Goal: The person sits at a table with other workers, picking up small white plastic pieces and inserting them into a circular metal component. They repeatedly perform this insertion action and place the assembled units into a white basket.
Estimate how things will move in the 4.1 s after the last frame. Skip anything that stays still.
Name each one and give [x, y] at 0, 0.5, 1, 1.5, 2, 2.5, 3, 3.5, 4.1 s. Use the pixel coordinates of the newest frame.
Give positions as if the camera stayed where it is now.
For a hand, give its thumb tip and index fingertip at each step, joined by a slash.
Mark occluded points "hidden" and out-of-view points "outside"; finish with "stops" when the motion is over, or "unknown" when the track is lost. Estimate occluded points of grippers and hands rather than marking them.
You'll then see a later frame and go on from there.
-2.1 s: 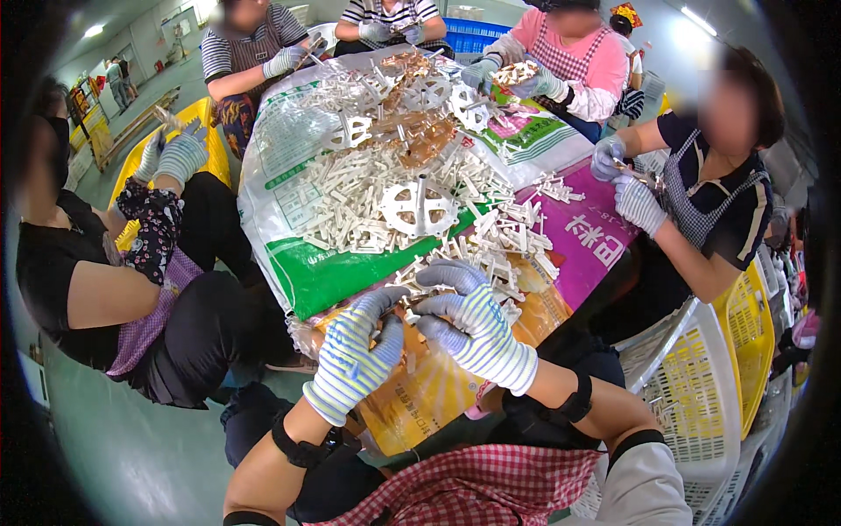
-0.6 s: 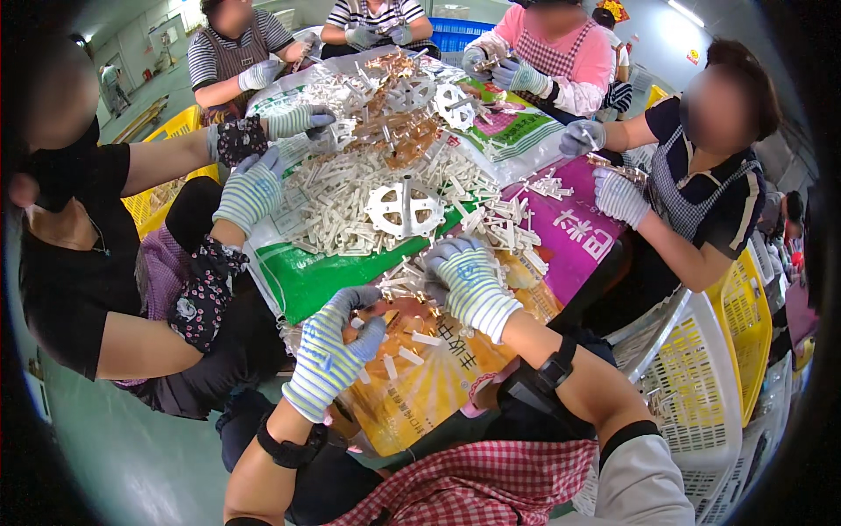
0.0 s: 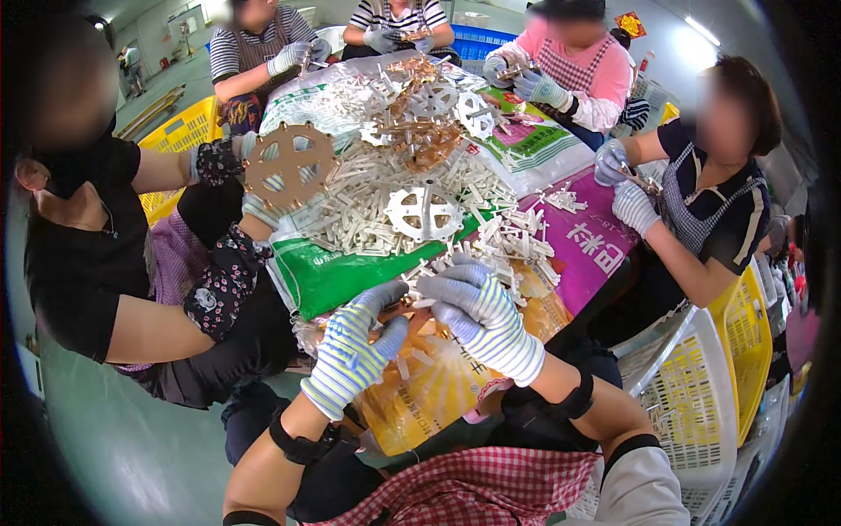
small white plastic piece: hidden hidden hidden hidden hidden [470, 259] [404, 307] [407, 304] hidden
left hand: [396, 319]/[401, 288] [403, 324]/[409, 296] [401, 324]/[407, 296] [415, 325]/[408, 310] [406, 324]/[399, 303] [386, 315]/[394, 291] [390, 319]/[396, 291] [410, 321]/[403, 299] [409, 313]/[401, 300]
right hand: [436, 314]/[425, 289] [422, 327]/[430, 311] [419, 331]/[422, 316] [418, 341]/[418, 326] [461, 273]/[456, 259] [476, 269]/[473, 259] [419, 319]/[421, 304] [419, 327]/[420, 310] [424, 326]/[425, 285]

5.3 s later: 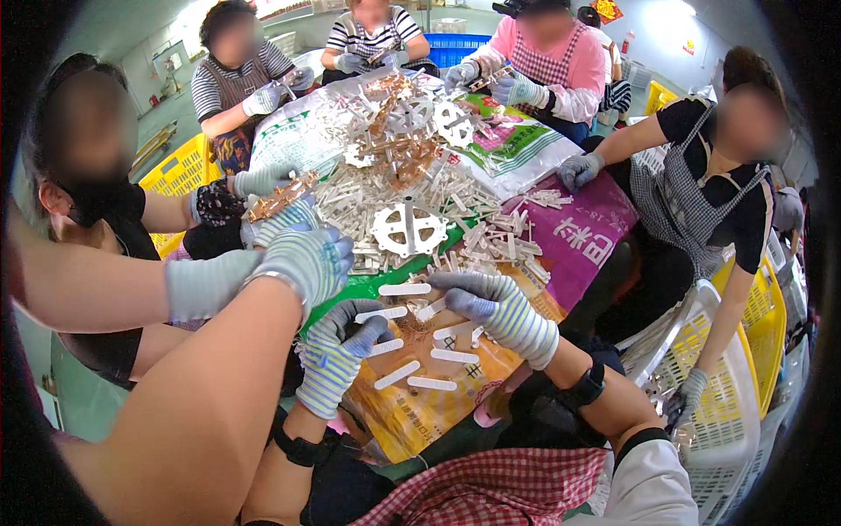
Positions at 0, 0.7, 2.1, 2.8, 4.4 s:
round copper-colored metal disc: [420, 337] [440, 293] [432, 281] [601, 325] hidden
left hand: [381, 322]/[379, 308] [410, 318]/[393, 276] [410, 322]/[413, 308] [380, 330]/[385, 301] [403, 334]/[414, 325]
right hand: [451, 297]/[433, 282] [477, 266]/[463, 243] [506, 263]/[495, 239] [662, 284]/[634, 270] [578, 313]/[570, 296]

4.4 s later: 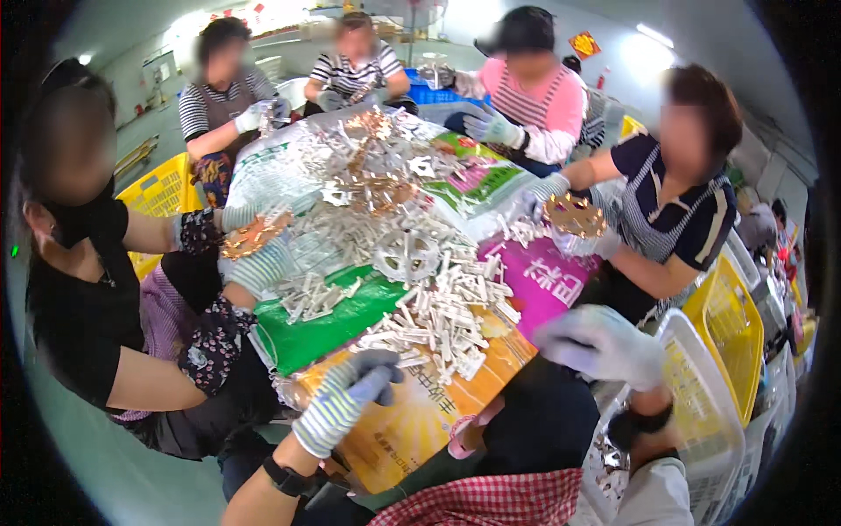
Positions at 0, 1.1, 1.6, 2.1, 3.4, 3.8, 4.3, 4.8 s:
round copper-colored metal disc: hidden [375, 361] [383, 389] [379, 390] [387, 388] [390, 386] [394, 388] [397, 397]
small white plastic piece: hidden hidden hidden [417, 337] [399, 366] [390, 372] [402, 386] [402, 375]
left hand: [384, 370]/[394, 362] [357, 369]/[356, 358] [357, 377]/[354, 359] [371, 377]/[366, 362] [407, 392]/[390, 369] [390, 391]/[372, 358] [405, 391]/[388, 350] [407, 384]/[388, 369]
right hand: [551, 351]/[544, 335] [455, 297]/[460, 271] [432, 364]/[425, 340] [429, 348]/[427, 337] [421, 381]/[415, 364] [428, 339]/[428, 326] [430, 327]/[428, 315] [435, 370]/[433, 363]

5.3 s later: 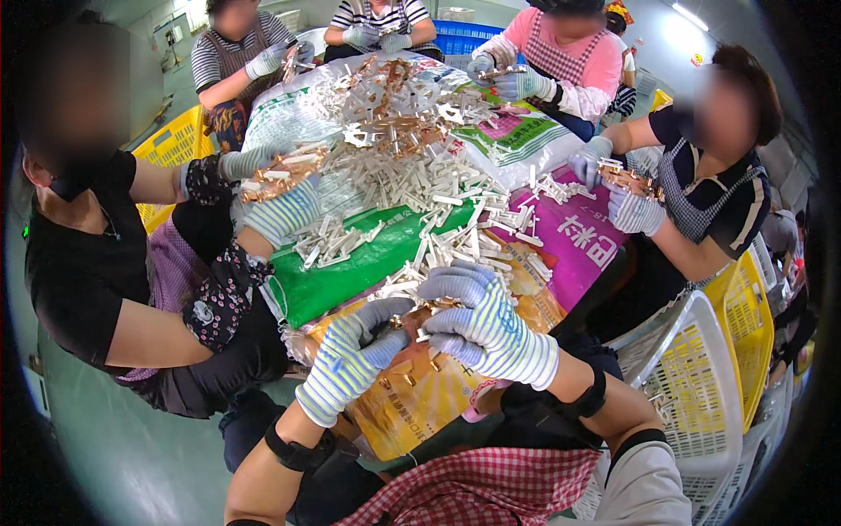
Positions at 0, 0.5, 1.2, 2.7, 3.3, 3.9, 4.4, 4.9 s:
small white plastic piece: hidden hidden hidden [451, 253] [412, 324] [436, 309] [423, 309] hidden
left hand: [405, 339]/[406, 310] [427, 360]/[425, 314] [432, 359]/[421, 319] [392, 326]/[393, 297] [414, 338]/[412, 301] [410, 327]/[400, 296] [373, 313]/[367, 292] [382, 321]/[387, 297]
right hand: [436, 347]/[433, 326] [433, 353]/[430, 334] [430, 356]/[428, 334] [455, 273]/[458, 259] [427, 341]/[426, 323] [470, 284]/[462, 268] [455, 289]/[463, 266] [446, 295]/[437, 277]

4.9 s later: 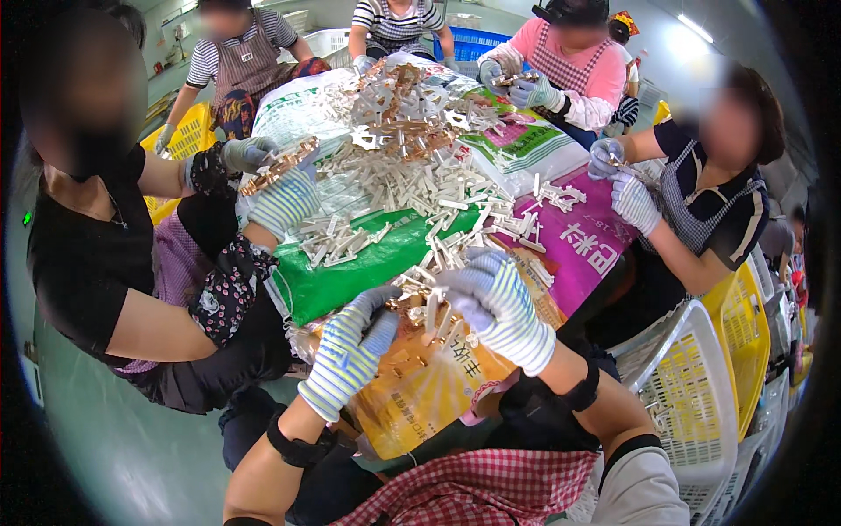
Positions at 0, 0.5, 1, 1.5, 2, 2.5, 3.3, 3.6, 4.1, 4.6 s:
round copper-colored metal disc: [413, 326] [416, 330] [419, 326] [432, 320] [420, 325] [441, 277] [407, 312] [410, 311] [414, 317] [417, 328]
small white plastic piece: [432, 305] [423, 317] [421, 318] hidden hidden hidden hidden hidden hidden hidden
small white plastic piece: hidden hidden hidden hidden hidden hidden hidden [473, 291] [426, 287] hidden
left hand: [388, 320]/[394, 296] [403, 324]/[411, 297] [407, 324]/[414, 297] [411, 325]/[416, 303] [415, 310]/[408, 312] [413, 321]/[414, 296] [381, 310]/[377, 294] [389, 320]/[380, 292] [410, 331]/[411, 295] [430, 345]/[421, 303]
right hand: [454, 296]/[445, 278] [433, 327]/[428, 308] [426, 336]/[429, 321] [428, 340]/[427, 324] [421, 336]/[417, 314] [485, 262]/[470, 257] [474, 327]/[464, 317] [467, 305]/[472, 290] [426, 340]/[426, 321] [429, 340]/[433, 321]

